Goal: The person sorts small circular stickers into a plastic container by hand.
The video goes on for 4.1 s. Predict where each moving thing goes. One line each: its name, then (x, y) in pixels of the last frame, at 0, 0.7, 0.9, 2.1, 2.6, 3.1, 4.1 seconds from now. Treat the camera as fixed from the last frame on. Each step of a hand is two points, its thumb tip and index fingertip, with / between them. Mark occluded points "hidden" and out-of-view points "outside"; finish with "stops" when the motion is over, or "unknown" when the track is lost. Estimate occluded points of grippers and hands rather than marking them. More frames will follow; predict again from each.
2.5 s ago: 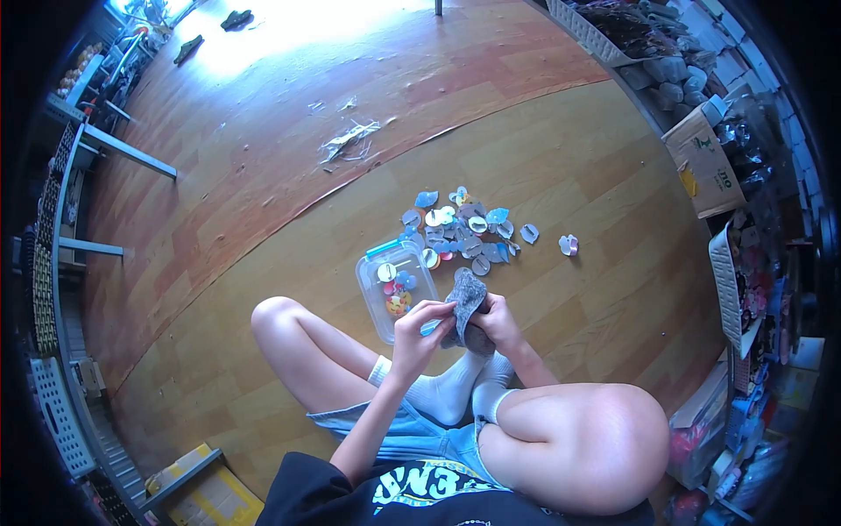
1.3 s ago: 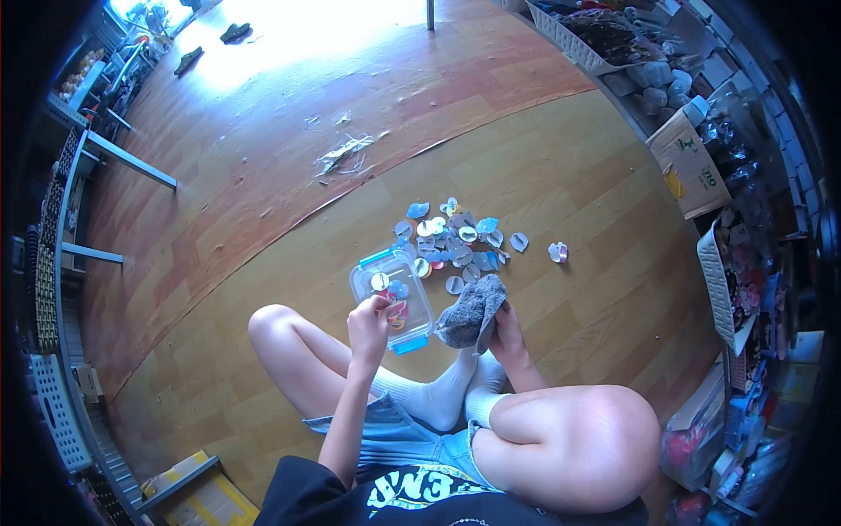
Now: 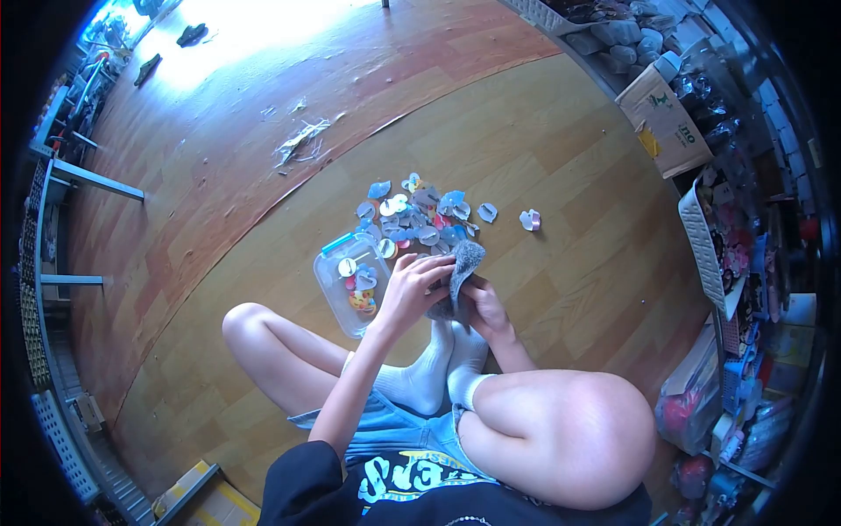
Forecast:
gray cloth: (461, 274) (451, 292) (451, 290) (446, 295) (434, 298) (438, 286) (469, 276)
yellow emoji sticker with blue marks: hidden hidden hidden (432, 298) (412, 299) (391, 300) (366, 289)
left hand: (449, 292)/(457, 267) (436, 314)/(439, 274) (443, 310)/(440, 272) (429, 317)/(435, 281) (400, 298)/(403, 288) (384, 303)/(368, 279) (424, 259)/(424, 250)
right hand: (459, 284)/(451, 269) (449, 292)/(443, 280) (452, 289)/(443, 278) (449, 293)/(440, 282) (448, 282)/(431, 280) (464, 271)/(444, 266) (498, 260)/(475, 255)

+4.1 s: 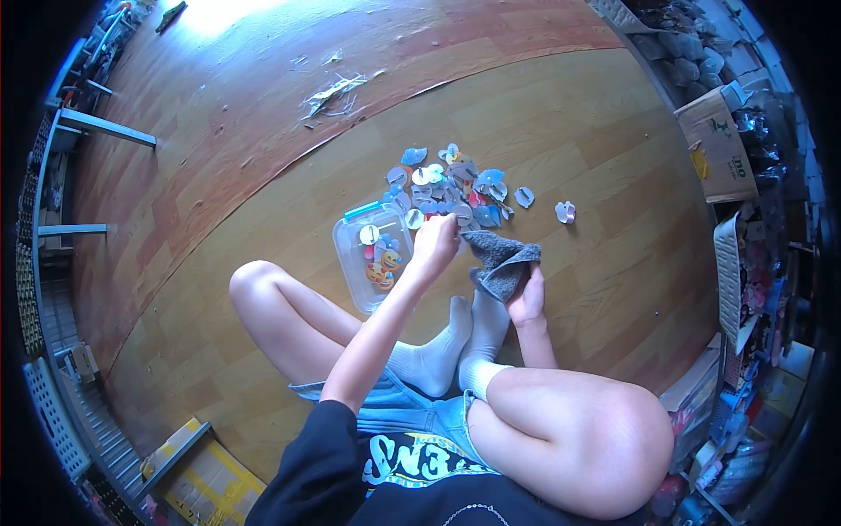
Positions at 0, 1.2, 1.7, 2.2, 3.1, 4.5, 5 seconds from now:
gray cloth: (501, 262) (468, 273) (483, 279) (482, 275) (475, 269) (490, 265) (480, 263)
left hand: (454, 236)/(455, 227) (462, 273)/(457, 242) (480, 280)/(483, 243) (470, 276)/(489, 253) (462, 284)/(459, 275) (477, 262)/(483, 253) (457, 275)/(458, 272)
right hand: (533, 251)/(510, 241) (475, 270)/(465, 262) (492, 260)/(479, 259) (483, 267)/(478, 257) (472, 270)/(469, 266) (484, 267)/(485, 255) (473, 267)/(471, 255)

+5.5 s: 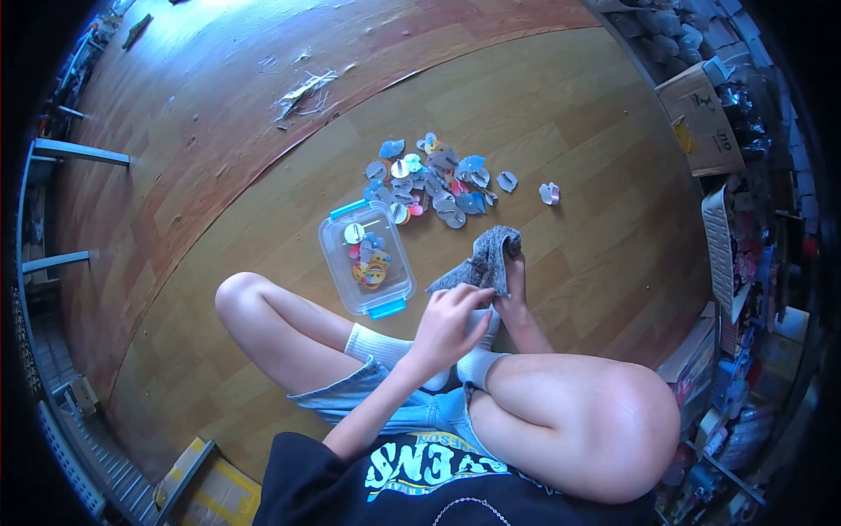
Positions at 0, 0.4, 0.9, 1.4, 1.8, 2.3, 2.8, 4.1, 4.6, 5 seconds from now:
gray cloth: (484, 260) (470, 252) (471, 250) (467, 256) (460, 236) (540, 237) (523, 234) (453, 265) stops
light blue sticker: hidden hidden hidden (438, 240) (353, 222) hidden hidden hidden hidden hidden
left hand: (487, 313)/(492, 295) (449, 252)/(444, 248) (467, 257)/(451, 238) (451, 253)/(447, 244) (365, 229)/(374, 233) (367, 223)/(356, 231) (393, 191)/(397, 189) (417, 252)/(418, 251) (442, 271)/(432, 253) (430, 260)/(431, 253)
right hand: (495, 241)/(487, 231) (471, 258)/(472, 236) (485, 246)/(482, 233) (475, 248)/(469, 237) (499, 223)/(479, 212) (526, 401)/(537, 396) (514, 387)/(510, 362) (455, 246)/(451, 239) (447, 261)/(445, 244) (443, 259)/(443, 245)

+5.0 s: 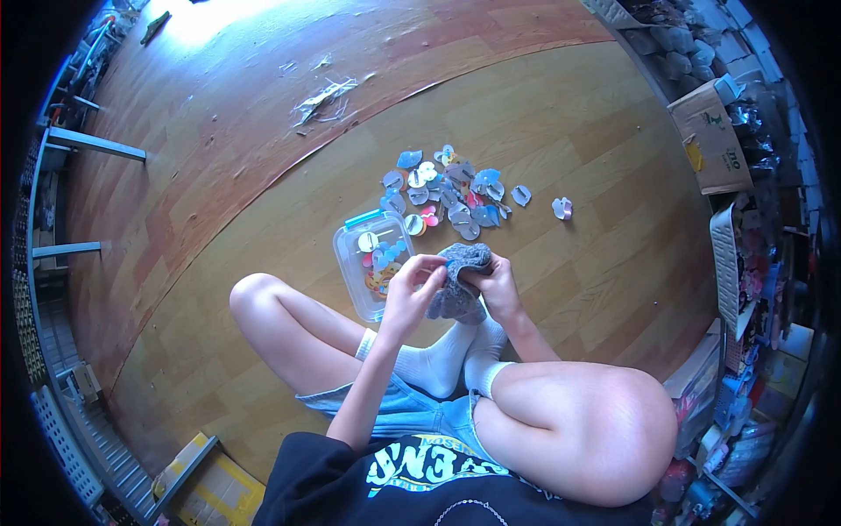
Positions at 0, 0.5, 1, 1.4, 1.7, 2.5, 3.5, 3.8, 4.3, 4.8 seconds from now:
gray cloth: (460, 276) (459, 271) (497, 254) (489, 249) (474, 258) (467, 270) (460, 275) (456, 276) (494, 254) (497, 254)
blue sticker: (451, 267) (416, 256) hidden hidden hidden hidden hidden hidden hidden hidden
round orange-yellow sticker: hidden hidden hidden hidden hidden hidden (453, 270) (447, 273) (369, 261) hidden
left hand: (444, 271)/(445, 264) (405, 259)/(402, 256) (408, 219)/(406, 203) (415, 209)/(417, 204) (450, 243)/(444, 231) (405, 265)/(408, 260) (452, 280)/(447, 270) (438, 282)/(435, 273) (368, 271)/(367, 264) (426, 222)/(421, 221)
right hand: (457, 270)/(457, 257) (470, 259)/(468, 248) (522, 243)/(507, 232) (519, 247)/(502, 233) (505, 245)/(484, 238) (471, 262)/(468, 253) (464, 278)/(460, 263) (460, 286)/(452, 269) (530, 250)/(511, 235) (539, 247)/(516, 230)

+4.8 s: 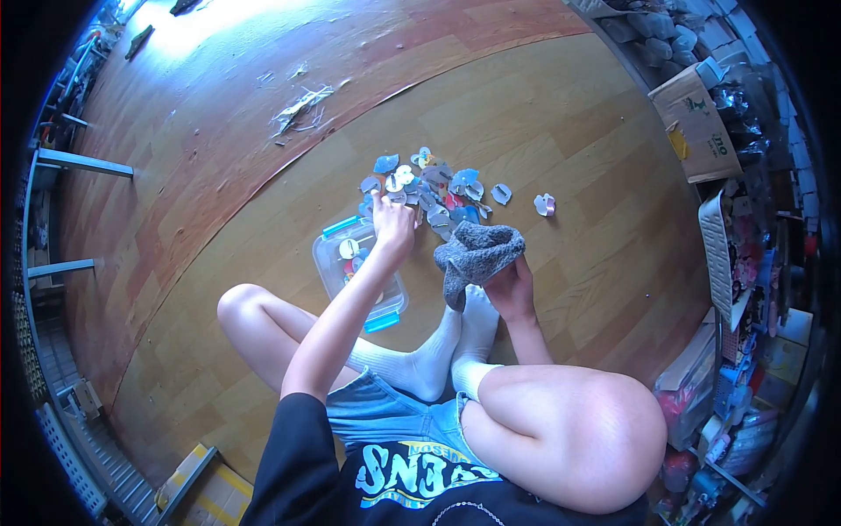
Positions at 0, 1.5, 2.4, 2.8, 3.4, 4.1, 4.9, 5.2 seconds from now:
gray cloth: (476, 255) (448, 255) (448, 273) (437, 286) (493, 268) (470, 272) (441, 288) (438, 288)
yellow grinning emoji sticker: hidden (460, 242) (444, 257) (405, 269) hidden hidden hidden hidden
left hand: (405, 226)/(401, 225) (444, 295)/(445, 293) (359, 256)/(404, 239) (398, 272)/(398, 262) (406, 226)/(399, 213) (442, 284)/(447, 248) (386, 288)/(404, 267) (419, 297)/(413, 274)
right hand: (518, 246)/(494, 231) (454, 256)/(453, 243) (452, 268)/(448, 253) (434, 281)/(434, 259) (465, 269)/(469, 250) (438, 281)/(439, 253) (414, 305)/(413, 271) (417, 293)/(412, 269)

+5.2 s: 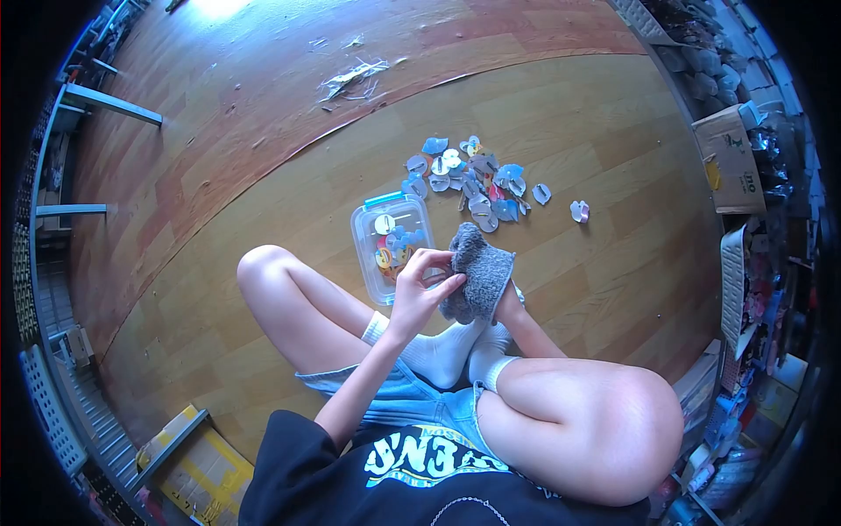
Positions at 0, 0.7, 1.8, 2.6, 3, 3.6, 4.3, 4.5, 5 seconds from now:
gray cloth: (478, 274) (489, 266) (510, 258) (489, 263) (490, 269) (485, 270) (493, 263) (490, 266) (480, 268)
pink bow sticker: hidden (460, 267) (406, 257) hidden hidden hidden hidden hidden hidden
gray-backed sticker: hidden hidden hidden (453, 239) hidden hidden hidden hidden (451, 276)
left hand: (461, 279)/(457, 255) (471, 278)/(458, 266) (417, 191)/(407, 174) (476, 274)/(454, 244) (477, 296)/(460, 265) (456, 262)/(454, 258) (460, 270)/(448, 253) (466, 276)/(459, 261) (450, 275)/(440, 266)
right hand: (456, 276)/(453, 252) (482, 263)/(473, 239) (532, 240)/(515, 228) (501, 264)/(481, 237) (470, 280)/(472, 247) (470, 279)/(469, 251) (482, 270)/(481, 239) (477, 270)/(478, 243) (463, 274)/(461, 251)

